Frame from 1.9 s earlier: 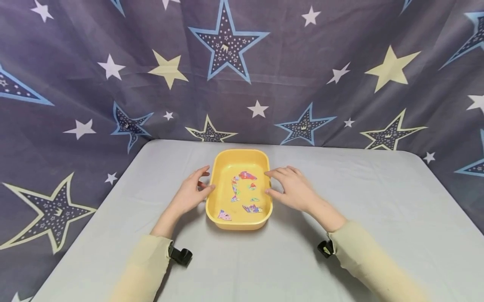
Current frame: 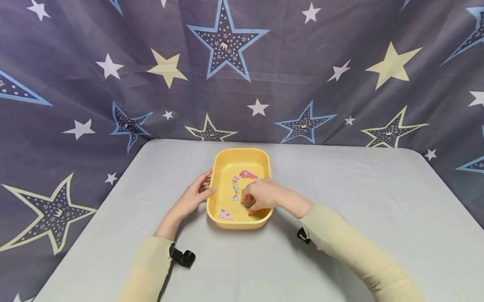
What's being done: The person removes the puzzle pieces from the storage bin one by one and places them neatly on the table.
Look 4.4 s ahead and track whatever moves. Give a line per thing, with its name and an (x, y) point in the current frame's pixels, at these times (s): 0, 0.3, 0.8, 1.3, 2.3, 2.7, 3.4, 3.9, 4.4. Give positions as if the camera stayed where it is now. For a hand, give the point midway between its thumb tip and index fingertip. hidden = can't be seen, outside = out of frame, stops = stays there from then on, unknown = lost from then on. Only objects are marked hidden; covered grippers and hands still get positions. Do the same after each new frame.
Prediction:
purple multicolored cartoon puzzle piece: (248, 206) (250, 207) (249, 208) (249, 209) (249, 194) (256, 184) (275, 169) (281, 165) (285, 165)
right hand: (242, 208) (245, 211) (246, 212) (245, 211) (244, 195) (249, 185) (263, 171) (270, 167) (275, 167)

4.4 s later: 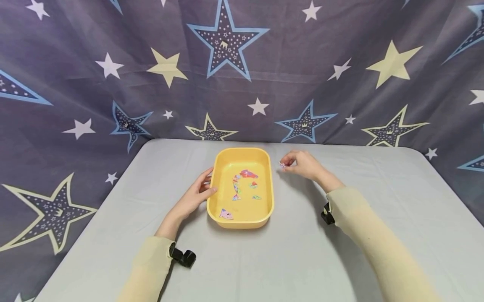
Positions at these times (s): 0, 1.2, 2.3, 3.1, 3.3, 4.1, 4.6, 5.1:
purple multicolored cartoon puzzle piece: (286, 164) (285, 172) hidden hidden (288, 174) stops
right hand: (276, 166) (277, 172) (268, 165) (241, 178) (235, 187) (219, 207) (219, 214) (221, 215)

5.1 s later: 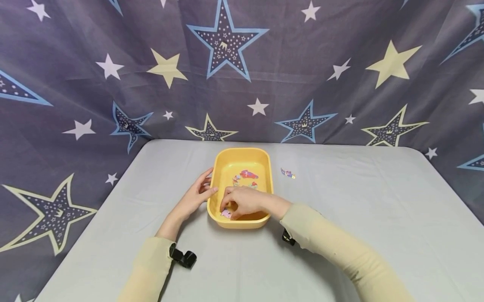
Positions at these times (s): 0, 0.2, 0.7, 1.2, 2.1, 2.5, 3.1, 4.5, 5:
light pink cartoon puzzle piece: (227, 214) (227, 212) (230, 209) (232, 204) (240, 186) (251, 177) (268, 169) (295, 168) (297, 170)
right hand: (221, 215) (222, 214) (224, 210) (227, 204) (236, 184) (244, 178) (263, 170) (289, 167) (293, 169)

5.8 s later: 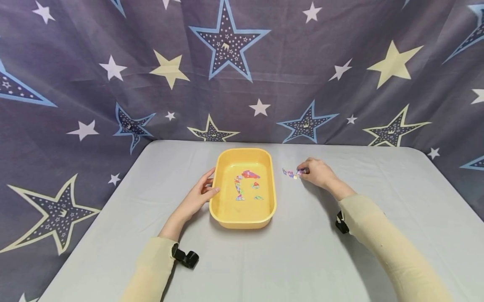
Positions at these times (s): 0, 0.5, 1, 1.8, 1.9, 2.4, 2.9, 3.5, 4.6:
right hand: (294, 171) (293, 171) (287, 168) (267, 161) (267, 159) (252, 158) (242, 164) (241, 173) (238, 170)

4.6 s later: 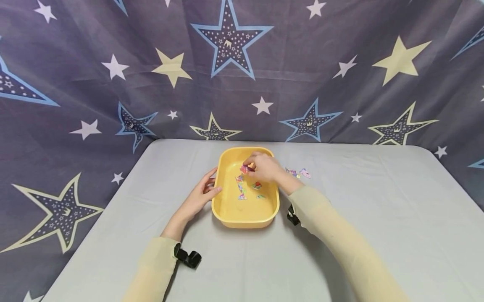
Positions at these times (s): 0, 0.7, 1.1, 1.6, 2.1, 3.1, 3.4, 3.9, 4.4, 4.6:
red-pink cartoon puzzle piece: (247, 169) (252, 167) (261, 163) (277, 158) (293, 156) (316, 161) (318, 163) (319, 165) stops
right hand: (240, 169) (245, 167) (253, 163) (267, 157) (284, 155) (307, 160) (310, 162) (312, 164) stops

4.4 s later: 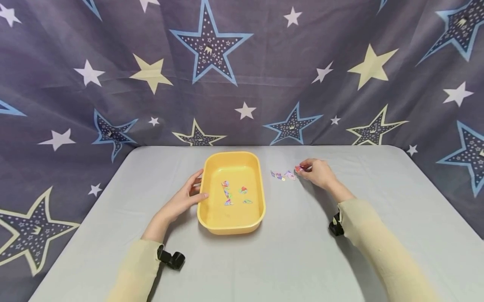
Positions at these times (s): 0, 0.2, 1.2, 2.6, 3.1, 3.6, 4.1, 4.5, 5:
right hand: (294, 168) (293, 169) (292, 171) (261, 171) (247, 172) (234, 186) (232, 189) (234, 192) (237, 194)

